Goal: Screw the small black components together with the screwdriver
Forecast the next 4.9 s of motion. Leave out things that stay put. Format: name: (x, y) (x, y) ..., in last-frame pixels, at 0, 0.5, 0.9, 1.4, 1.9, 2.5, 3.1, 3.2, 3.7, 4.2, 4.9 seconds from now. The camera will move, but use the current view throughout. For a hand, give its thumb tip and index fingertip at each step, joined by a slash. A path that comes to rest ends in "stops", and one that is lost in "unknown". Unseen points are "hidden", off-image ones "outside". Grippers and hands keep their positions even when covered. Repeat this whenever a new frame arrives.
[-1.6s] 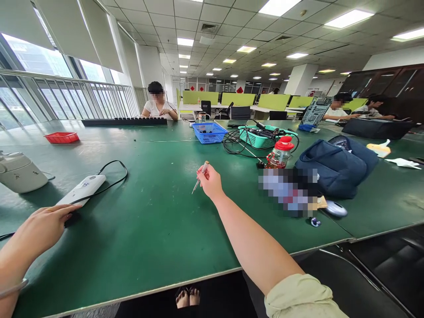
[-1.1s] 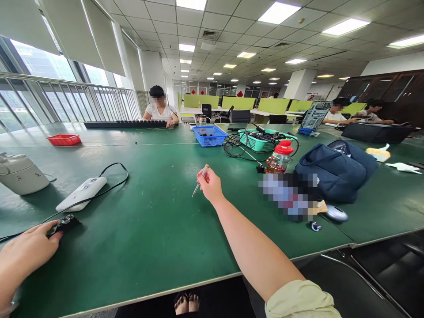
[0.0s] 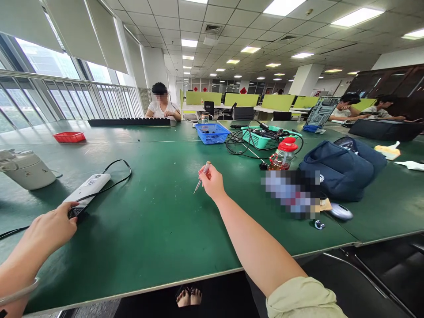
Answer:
clear-handled screwdriver: (202, 177) (202, 177) (202, 177) (203, 177) (201, 176) (199, 173) (197, 175) (198, 176) (196, 177) (196, 177) (191, 179)
small black component: (75, 213) (79, 211) (82, 211) (83, 213) (169, 190) (186, 192) stops
left hand: (76, 214)/(74, 205) (84, 209)/(83, 202) (89, 207)/(85, 202) (88, 211)/(81, 206) (166, 191)/(171, 185) (188, 196)/(191, 185) (188, 197)/(191, 185) (188, 197)/(191, 185) (188, 198)/(192, 187) (188, 198)/(192, 188) (188, 197)/(192, 190)
right hand: (199, 172)/(200, 174) (199, 172)/(200, 173) (199, 172)/(200, 173) (199, 172)/(200, 174) (197, 171)/(201, 173) (197, 171)/(203, 160) (195, 172)/(199, 161) (194, 172)/(200, 161) (191, 174)/(198, 164) (189, 175)/(197, 162) (185, 178)/(186, 168)

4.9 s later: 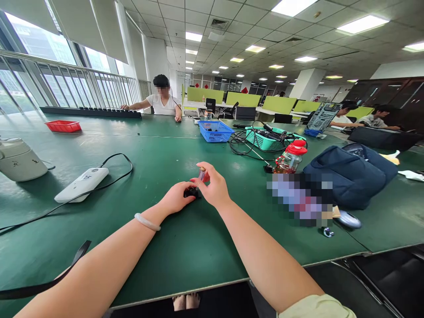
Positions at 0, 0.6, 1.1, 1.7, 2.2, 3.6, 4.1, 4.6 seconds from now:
right hand: (194, 176)/(195, 165) (196, 175)/(192, 172) (200, 171)/(198, 165) (204, 170)/(201, 159) (203, 172)/(201, 162) (202, 171)/(202, 162) (201, 173)/(199, 165) (202, 172)/(201, 167)

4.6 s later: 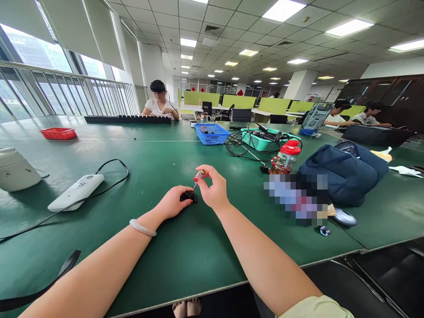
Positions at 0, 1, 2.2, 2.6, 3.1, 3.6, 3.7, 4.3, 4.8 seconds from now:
clear-handled screwdriver: (198, 179) (197, 180) (205, 178) stops
right hand: (196, 177)/(194, 171) (195, 178)/(193, 171) (209, 168)/(212, 166) stops

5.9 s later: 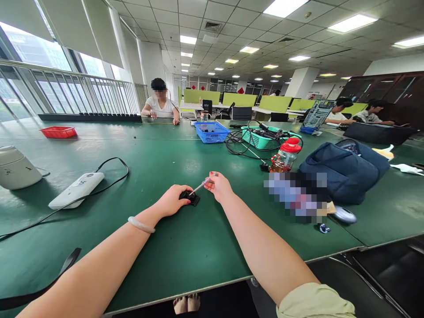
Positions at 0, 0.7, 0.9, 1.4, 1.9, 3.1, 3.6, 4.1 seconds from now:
clear-handled screwdriver: (203, 184) (197, 179) (196, 179) (197, 178) (200, 177) (191, 182) (187, 188) (187, 188)
right hand: (209, 172)/(211, 173) (197, 174)/(193, 169) (196, 176)/(189, 170) (193, 174)/(195, 168) (200, 170)/(198, 163) (188, 182)/(186, 178) (185, 189)/(178, 190) (180, 193)/(180, 190)

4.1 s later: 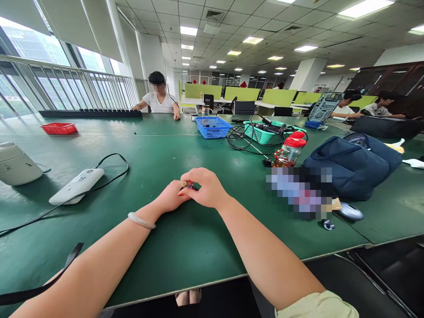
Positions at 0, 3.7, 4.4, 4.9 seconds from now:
clear-handled screwdriver: (186, 184) (195, 176) (189, 180) (192, 180)
right hand: (178, 189)/(179, 186) (193, 173)/(191, 170) (186, 182)/(184, 182) (188, 179)/(185, 178)

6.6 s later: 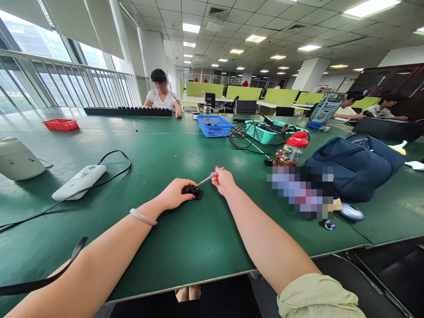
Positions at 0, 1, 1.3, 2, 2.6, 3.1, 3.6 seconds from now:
right hand: (216, 167)/(217, 170) (220, 159)/(222, 165) (213, 156)/(215, 162) (217, 158)/(219, 163) (216, 163)/(215, 165) (213, 162)/(215, 168) (214, 166)/(216, 170)

